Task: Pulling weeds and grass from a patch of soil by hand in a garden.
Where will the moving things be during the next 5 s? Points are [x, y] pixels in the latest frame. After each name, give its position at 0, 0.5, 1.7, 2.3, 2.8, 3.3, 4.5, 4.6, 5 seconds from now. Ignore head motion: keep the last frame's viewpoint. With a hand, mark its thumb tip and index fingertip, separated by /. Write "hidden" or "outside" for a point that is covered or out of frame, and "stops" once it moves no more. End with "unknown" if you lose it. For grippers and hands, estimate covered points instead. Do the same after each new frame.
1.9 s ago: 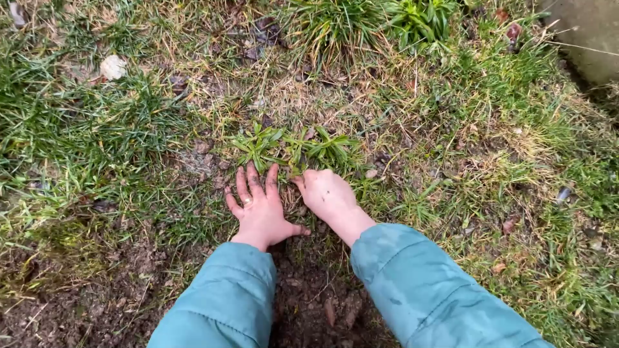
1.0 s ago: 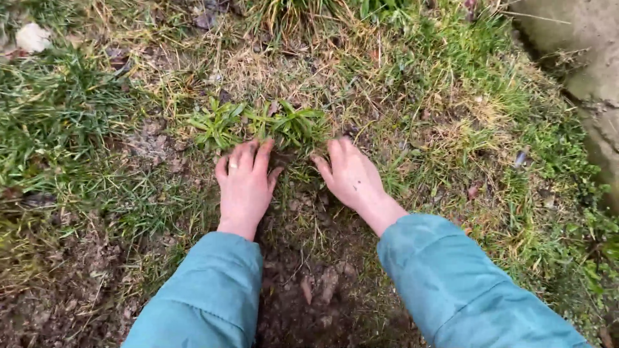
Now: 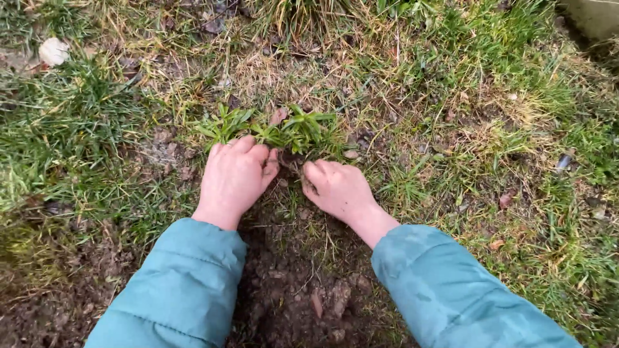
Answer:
leafy green weed rosette: [226, 126] [226, 126] [226, 126] [254, 112] [254, 110] [249, 103] [182, 109] stops
leafy green weed with muddy roots: [308, 128] [304, 132] [330, 174] [324, 151] [320, 149] [320, 148] [318, 145] stops
left hand: [275, 159]/[263, 163] [268, 171]/[211, 134] [271, 177]/[208, 130] [251, 135]/[242, 115] [259, 132]/[242, 125] [253, 111]/[247, 108] [163, 102]/[197, 123] stops
right hand: [307, 179]/[309, 171] [284, 152]/[295, 101] [325, 194]/[323, 176] [294, 161]/[305, 149] [291, 166]/[303, 147] stops

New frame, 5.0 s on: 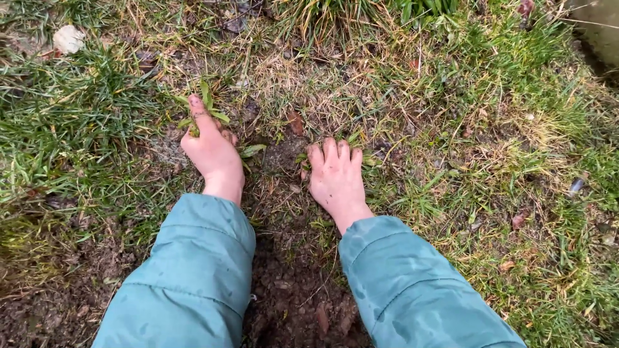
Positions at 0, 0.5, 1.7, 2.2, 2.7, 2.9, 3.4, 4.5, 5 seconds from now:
leafy green weed rosette: [204, 109] [202, 111] [105, 147] outside outside outside outside stops
leafy green weed with muddy roots: [335, 150] [335, 150] [190, 97] [31, 177] outside hidden hidden hidden hidden
left hand: [189, 99]/[217, 126] [189, 100]/[216, 125] [104, 155]/[134, 138] [22, 213]/[1, 195] outside outside [235, 213]/[217, 179] [259, 210]/[230, 159] [256, 178]/[229, 165]
right hand: [302, 172]/[316, 152] [303, 172]/[317, 152] [158, 97]/[198, 88] outside/[21, 180] outside outside [267, 181]/[277, 149] [271, 174]/[280, 167] [272, 129]/[288, 130]

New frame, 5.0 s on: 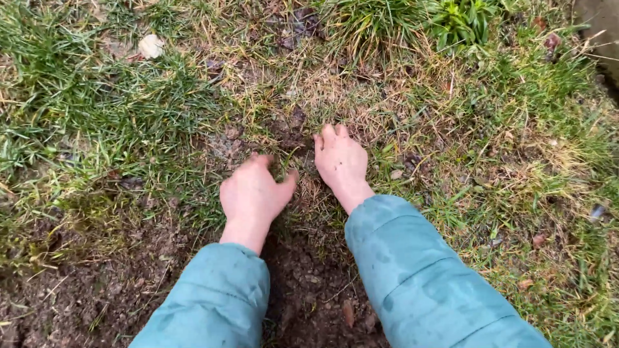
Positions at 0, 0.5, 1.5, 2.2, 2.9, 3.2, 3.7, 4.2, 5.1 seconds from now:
dry twig with clod of soil: hidden hidden hidden hidden [287, 202] [287, 202] [287, 202] [283, 207] [251, 187]
left hand: [297, 178]/[271, 165] [284, 153]/[279, 132] [271, 148]/[274, 149] [300, 249]/[282, 189] [290, 215]/[272, 216] [280, 224]/[265, 221] [287, 233]/[284, 212] [294, 228]/[262, 221] [236, 183]/[224, 208]
right hand: [314, 135]/[326, 137] [319, 129]/[329, 134] [308, 185]/[323, 165] [302, 183]/[308, 169] [319, 218]/[325, 208] [296, 226]/[301, 202] [306, 216]/[307, 194] [301, 214]/[307, 195] [302, 185]/[313, 176]

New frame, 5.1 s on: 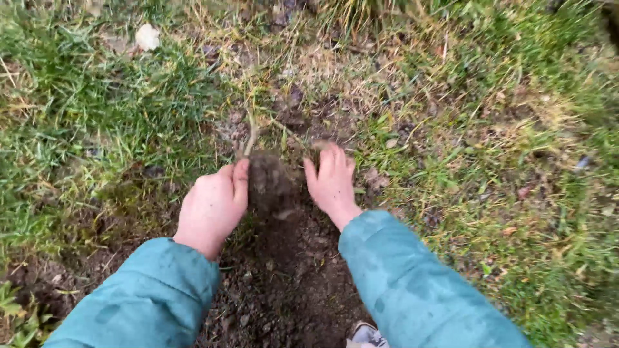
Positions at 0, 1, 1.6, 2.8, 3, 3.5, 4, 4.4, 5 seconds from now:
dry twig with clod of soil: [259, 166] [182, 264] outside hidden hidden hidden hidden hidden hidden
left hand: [247, 165]/[237, 186] [194, 339]/[197, 342] outside unknown
right hand: [305, 158]/[316, 149] [203, 270]/[250, 249] outside unknown

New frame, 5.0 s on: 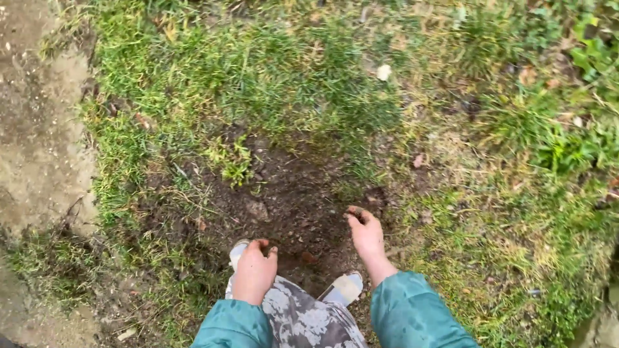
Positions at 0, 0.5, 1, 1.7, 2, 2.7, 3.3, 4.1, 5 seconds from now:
leafy green weed rosette: [223, 155] [223, 155] [223, 155] [240, 159] [244, 178] [134, 212] [124, 185] stops
leafy green weed with muddy roots: [237, 169] [237, 169] [237, 169] [259, 155] [253, 180] [144, 223] [159, 211] stops
left hand: [274, 247]/[266, 244] [213, 217]/[213, 217] [209, 204]/[209, 204] [214, 210]/[215, 209] [205, 227]/[206, 227] [176, 255]/[181, 253] [215, 230]/[217, 229] [240, 210]/[240, 210] [253, 181]/[255, 178]
right hand: [351, 215]/[347, 209] [261, 204]/[268, 202] [253, 175]/[252, 167] [235, 176]/[229, 151] [224, 186]/[233, 177] [97, 205]/[115, 190] [271, 187]/[272, 180] [274, 134]/[288, 117] [284, 134]/[290, 133]

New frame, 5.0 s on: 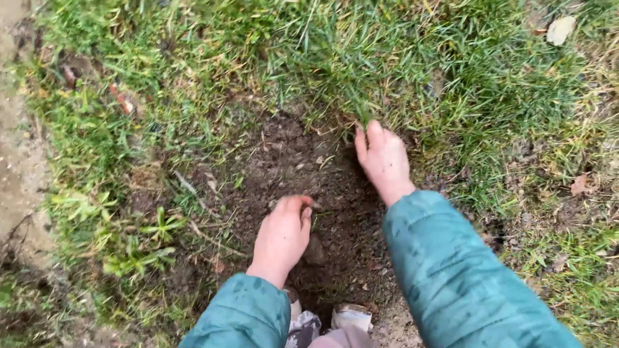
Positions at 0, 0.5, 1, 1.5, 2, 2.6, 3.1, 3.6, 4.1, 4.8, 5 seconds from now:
clump of grass with soil: [353, 111] [353, 111] [357, 116] [351, 142] [354, 182] [358, 162] [378, 187] [294, 189] [33, 301] hidden hidden
left hand: [306, 213]/[308, 205] [382, 136]/[371, 119] [384, 124]/[362, 129] [389, 148]/[368, 165] [378, 156]/[358, 183] [418, 204]/[309, 136] [384, 237]/[291, 208] [274, 229]/[234, 209] outside [297, 241]/[278, 225] [314, 214]/[300, 199]
right hand: [358, 133]/[366, 131] [393, 140]/[415, 127] [398, 134]/[416, 126] [403, 155]/[428, 122] [388, 192]/[405, 179] [431, 221]/[449, 161] outside [343, 173]/[352, 184] [232, 196]/[267, 154] [378, 190]/[392, 171] [350, 150]/[380, 131]

